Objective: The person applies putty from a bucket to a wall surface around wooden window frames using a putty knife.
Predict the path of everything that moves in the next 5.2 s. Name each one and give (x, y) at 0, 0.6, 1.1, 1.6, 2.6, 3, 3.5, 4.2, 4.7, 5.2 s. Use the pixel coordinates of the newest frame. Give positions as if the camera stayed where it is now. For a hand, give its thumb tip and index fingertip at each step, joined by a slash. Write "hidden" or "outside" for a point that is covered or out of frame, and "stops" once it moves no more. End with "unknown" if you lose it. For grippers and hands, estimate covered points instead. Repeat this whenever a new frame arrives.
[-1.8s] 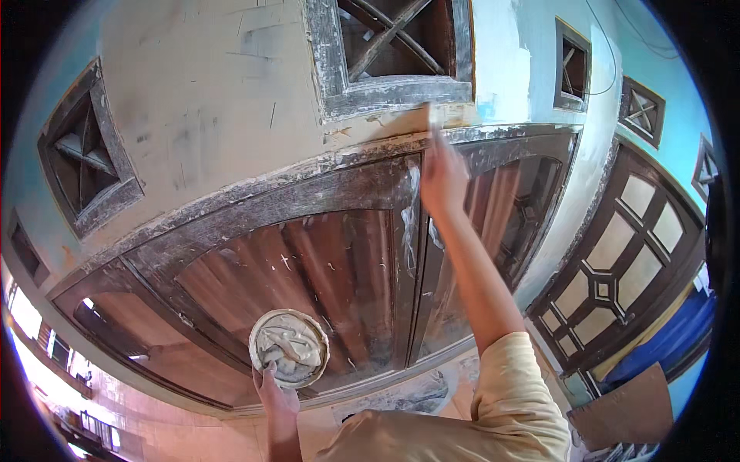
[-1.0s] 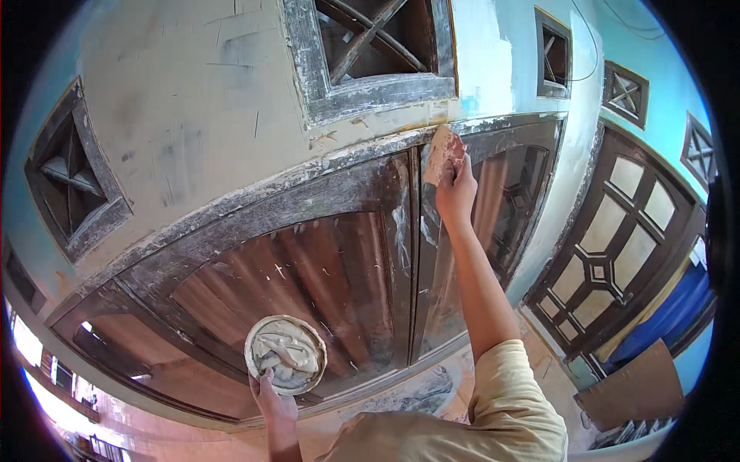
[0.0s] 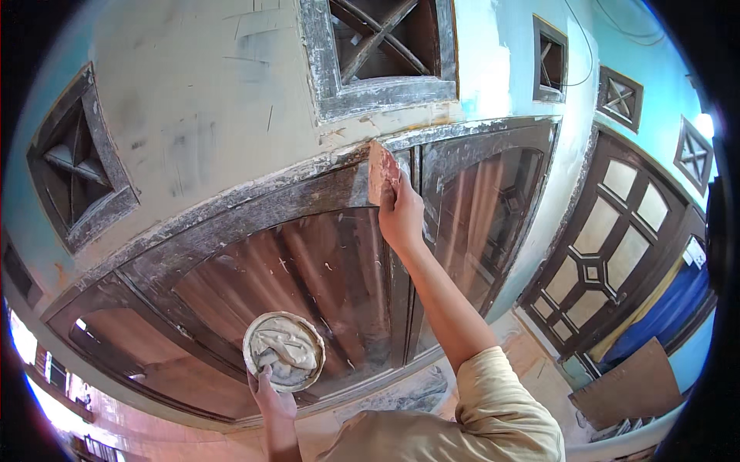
small round putty bucket: (284, 351) (273, 360) (276, 357) (275, 356) (268, 355) (271, 351) (277, 348) (287, 342) (318, 317) (313, 320)
flat red putty scraper: (383, 173) (395, 142) (379, 143) (338, 162) (386, 152) (399, 159) (441, 160) (475, 161) (406, 255) (382, 292)
left hand: (268, 369)/(255, 352) (258, 378)/(246, 361) (259, 375)/(245, 358) (257, 373)/(244, 356) (254, 373)/(240, 357) (258, 369)/(244, 352) (263, 366)/(249, 349) (273, 359)/(259, 341) (299, 333)/(284, 314) (299, 341)/(278, 328)
right hand: (390, 184)/(395, 170) (395, 169)/(394, 142) (381, 176)/(377, 147) (359, 189)/(348, 161) (409, 158)/(409, 154) (419, 173)/(419, 160) (446, 170)/(451, 159) (486, 160)/(483, 163) (425, 258)/(424, 251) (404, 295)/(407, 289)

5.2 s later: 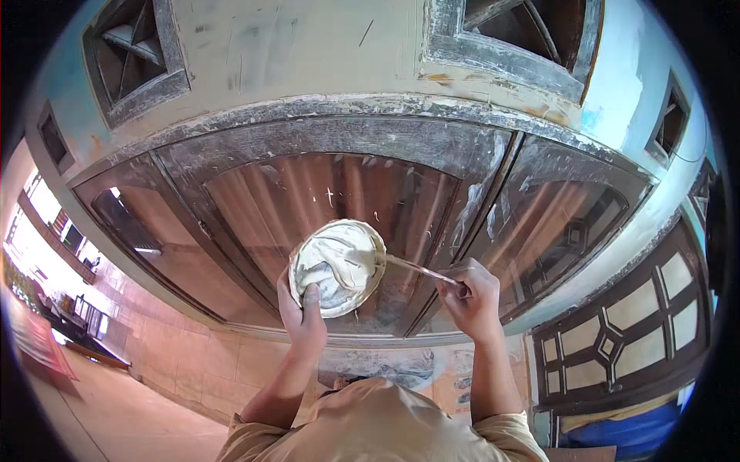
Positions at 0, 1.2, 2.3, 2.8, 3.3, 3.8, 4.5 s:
small round putty bucket: (336, 268) (338, 286) (318, 296) (349, 287) (348, 262) (358, 274) (353, 271)
flat red putty scraper: (421, 270) (471, 238) (547, 181) (472, 259) (442, 285) (417, 286) (407, 266)
left hand: (312, 284)/(296, 261) (312, 298)/(304, 271) (294, 308)/(281, 282) (325, 296)/(317, 269) (322, 281)/(307, 253) (336, 301)/(316, 277) (333, 287)/(325, 263)
right hand: (443, 284)/(448, 279) (489, 254)/(490, 250) (551, 195)/(554, 189) (480, 268)/(484, 257) (460, 298)/(463, 281) (432, 311)/(431, 288) (422, 287)/(416, 267)

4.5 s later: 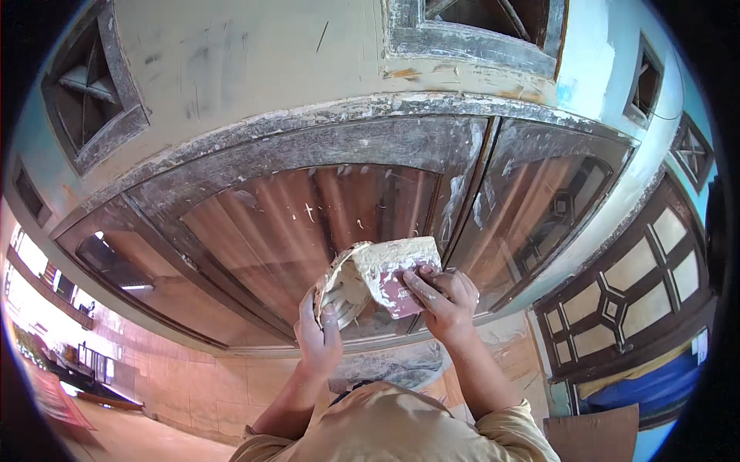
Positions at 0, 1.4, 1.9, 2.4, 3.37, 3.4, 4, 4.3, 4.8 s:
small round putty bucket: (345, 286) (328, 263) (325, 262) (309, 267) (306, 261) stops
flat red putty scraper: (399, 274) (407, 266) (411, 268) (444, 174) (464, 107) (475, 110) (502, 110) (512, 108) (455, 95)
left hand: (327, 306)/(314, 283) (304, 276)/(294, 254) (299, 275)/(290, 251) (286, 279)/(280, 257) (282, 269)/(278, 249) stops
right hand: (417, 292)/(408, 274) (425, 285)/(420, 266) (417, 278)/(426, 266) (445, 187)/(457, 168) (464, 108)/(488, 107) (478, 112)/(500, 112) (505, 115)/(524, 113) (515, 111)/(534, 117) (460, 105)/(487, 103)

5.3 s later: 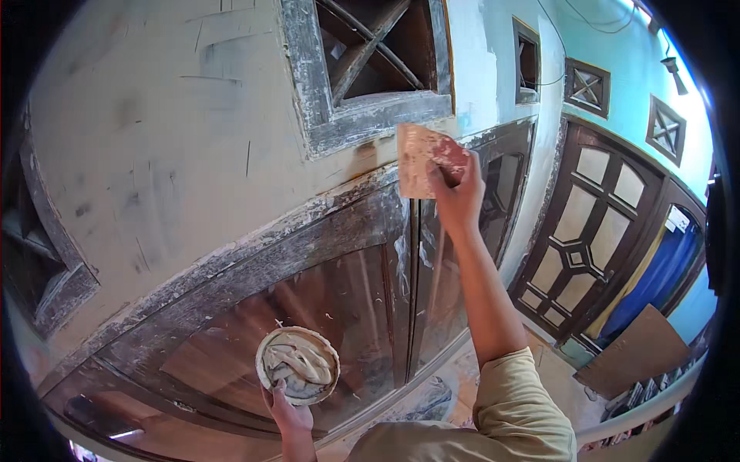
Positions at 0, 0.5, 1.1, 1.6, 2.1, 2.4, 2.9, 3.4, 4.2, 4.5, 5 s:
small round putty bucket: (297, 365) (300, 363) (305, 362) (298, 372) (303, 374) (305, 371) (305, 369) (322, 361) (324, 363) (313, 374) (315, 369)
flat red putty scraper: (428, 162) (381, 166) (364, 182) (448, 163) (392, 168) (441, 155) (480, 142) (383, 168) (390, 162) (477, 154) (394, 165)
left hand: (281, 383)/(266, 366) (284, 382)/(269, 364) (289, 381)/(273, 364) (284, 391)/(265, 375) (289, 392)/(273, 375) (290, 390)/(272, 373) (293, 388)/(273, 371) (306, 380)/(286, 362) (309, 383)/(290, 366) (301, 393)/(282, 378) (302, 389)/(281, 372)
right hand: (431, 164)/(449, 154) (391, 175)/(410, 158) (378, 186)/(397, 168) (450, 163)/(458, 151) (405, 174)/(418, 163) (443, 159)/(456, 149) (484, 143)/(490, 138) (399, 176)/(411, 158) (408, 162)/(415, 148) (485, 155)/(492, 146) (416, 163)/(423, 147)

